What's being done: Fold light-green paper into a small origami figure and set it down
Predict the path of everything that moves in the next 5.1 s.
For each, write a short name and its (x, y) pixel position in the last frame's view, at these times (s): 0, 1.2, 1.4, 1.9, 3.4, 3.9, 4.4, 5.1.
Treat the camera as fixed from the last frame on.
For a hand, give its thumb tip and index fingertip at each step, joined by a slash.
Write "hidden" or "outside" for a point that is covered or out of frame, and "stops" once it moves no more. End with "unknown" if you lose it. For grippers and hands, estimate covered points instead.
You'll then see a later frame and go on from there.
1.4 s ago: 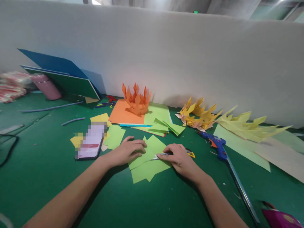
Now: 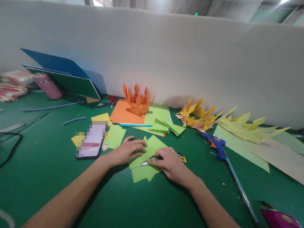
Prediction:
yellow and black utility knife: (165, 159) (162, 161) (152, 165) (174, 145) (180, 149) (180, 149) (182, 149) (179, 144)
small light-green paper piece: (144, 155) (143, 155) (144, 155) (144, 156) (113, 134) stops
light-green paper offcut: (155, 144) (156, 144) (157, 144) (157, 148) (154, 145) (171, 127) stops
light-green origami sheet: (152, 172) (152, 172) (152, 172) (152, 172) (152, 172) (152, 157) stops
left hand: (141, 153)/(145, 154) (142, 153)/(145, 154) (141, 153)/(145, 155) (145, 154)/(150, 150) (132, 139)/(135, 140) (147, 165)/(148, 145) (146, 168)/(148, 155) (145, 168)/(148, 152)
right hand: (156, 162)/(146, 162) (152, 164)/(142, 163) (149, 168)/(139, 168) (173, 144)/(165, 137) (166, 153)/(161, 148) (158, 151)/(156, 148) (168, 146)/(163, 143) (176, 144)/(173, 137)

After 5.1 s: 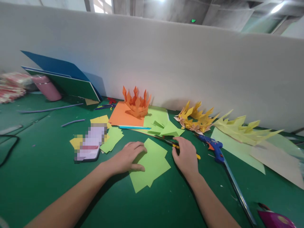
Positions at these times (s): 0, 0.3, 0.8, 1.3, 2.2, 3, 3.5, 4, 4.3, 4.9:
light-green origami sheet: (152, 160) (152, 161) (152, 162) (152, 158) (148, 158) (148, 158) (146, 160) (150, 157) stops
left hand: (145, 171)/(147, 154) (144, 170)/(148, 152) (147, 166)/(149, 147) (141, 148)/(143, 147) (143, 141)/(137, 147) (147, 148)/(144, 147) (148, 153)/(145, 151) (145, 147)/(144, 142) (143, 145)/(140, 141) (140, 143)/(139, 141)
right hand: (175, 146)/(172, 140) (158, 152)/(160, 146) (158, 152)/(155, 148) (163, 148)/(168, 134) (152, 161)/(154, 140) (157, 154)/(150, 146) (147, 153)/(154, 159) (152, 148)/(154, 151) stops

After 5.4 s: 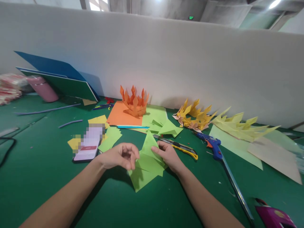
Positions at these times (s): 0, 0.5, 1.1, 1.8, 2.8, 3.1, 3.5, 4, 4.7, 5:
light-green origami sheet: (149, 155) (149, 157) (154, 161) (153, 161) (153, 167) (153, 169) (153, 173) (153, 175) (145, 161) (144, 161)
left hand: (134, 169)/(137, 161) (146, 150)/(142, 151) (149, 157)/(146, 149) (149, 156)/(147, 150) (147, 158)/(149, 157) (147, 161)/(153, 155) (146, 164)/(154, 157) (146, 166)/(155, 158) (137, 153)/(144, 145) (136, 153)/(144, 145)
right hand: (151, 148)/(155, 151) (149, 149)/(152, 151) (148, 150)/(149, 149) (147, 151)/(152, 152) (149, 146)/(155, 150) (151, 144)/(154, 149) (152, 143)/(153, 146) (154, 145)/(156, 148) (148, 151)/(146, 146) (148, 153)/(143, 150)

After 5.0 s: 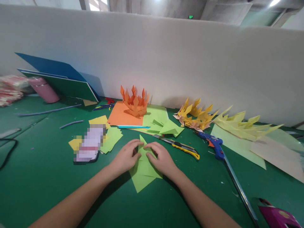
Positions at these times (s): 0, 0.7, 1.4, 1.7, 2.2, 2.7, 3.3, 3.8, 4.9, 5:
left hand: (137, 153)/(145, 146) (137, 153)/(142, 152) (139, 168)/(141, 152) (140, 169)/(140, 153) (140, 166)/(141, 151) (136, 154)/(140, 150) (139, 154)/(142, 148) (139, 155)/(143, 145) (141, 158)/(144, 144) (140, 158)/(145, 144)
right hand: (148, 154)/(144, 150) (147, 155)/(140, 151) (146, 155)/(139, 152) (146, 155)/(138, 153) (146, 155)/(138, 154) (146, 155)/(138, 154) (146, 156)/(141, 149) (146, 156)/(141, 146) (157, 154)/(157, 165) (158, 156)/(162, 168)

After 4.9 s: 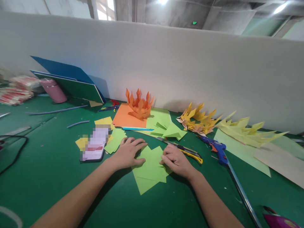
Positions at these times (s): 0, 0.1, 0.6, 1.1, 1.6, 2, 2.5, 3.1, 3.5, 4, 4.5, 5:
light-green origami sheet: (151, 164) (151, 164) (152, 164) (152, 156) (155, 154) (152, 158) (144, 164) (144, 163) (146, 158) (147, 157) stops
flat light-green paper sheet: (146, 182) (146, 182) (146, 182) (146, 182) (146, 182) (146, 182) (146, 182) (146, 182) (150, 173) stops
left hand: (144, 159)/(148, 145) (144, 159)/(148, 145) (142, 160)/(153, 145) (143, 144)/(144, 146) (144, 144)/(145, 146) (142, 145)/(145, 149) (143, 152)/(144, 152) (143, 160)/(143, 152) (144, 156)/(146, 155) (144, 159)/(147, 153) (144, 158)/(150, 157) (143, 159)/(149, 156)
right hand: (161, 156)/(161, 166) (162, 157)/(165, 170) (157, 158)/(165, 162) (156, 159)/(158, 156) (155, 158)/(156, 152) (161, 159)/(151, 160) (154, 166)/(146, 169) (150, 166)/(149, 169) (149, 160)/(152, 164) (149, 154)/(154, 157) (154, 155)/(150, 150) (156, 154)/(152, 158)

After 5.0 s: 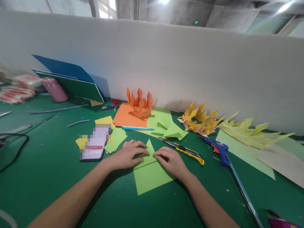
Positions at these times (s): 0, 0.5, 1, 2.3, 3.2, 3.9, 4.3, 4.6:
yellow and black utility knife: (183, 149) (183, 149) (183, 149) (183, 149) (180, 148) (178, 154) (179, 158) (178, 157)
left hand: (143, 159)/(150, 156) (143, 159)/(149, 156) (143, 159)/(148, 157) (144, 160)/(149, 157) (145, 167)/(146, 157) (148, 164)/(150, 165) (147, 156)/(152, 160) (145, 153)/(151, 157)
right hand: (156, 155)/(153, 158) (158, 157)/(153, 161) (159, 162)/(151, 163) (152, 162)/(147, 169) (178, 148)/(174, 144) (168, 158)/(161, 157) (168, 160)/(161, 160) (168, 158)/(160, 157)

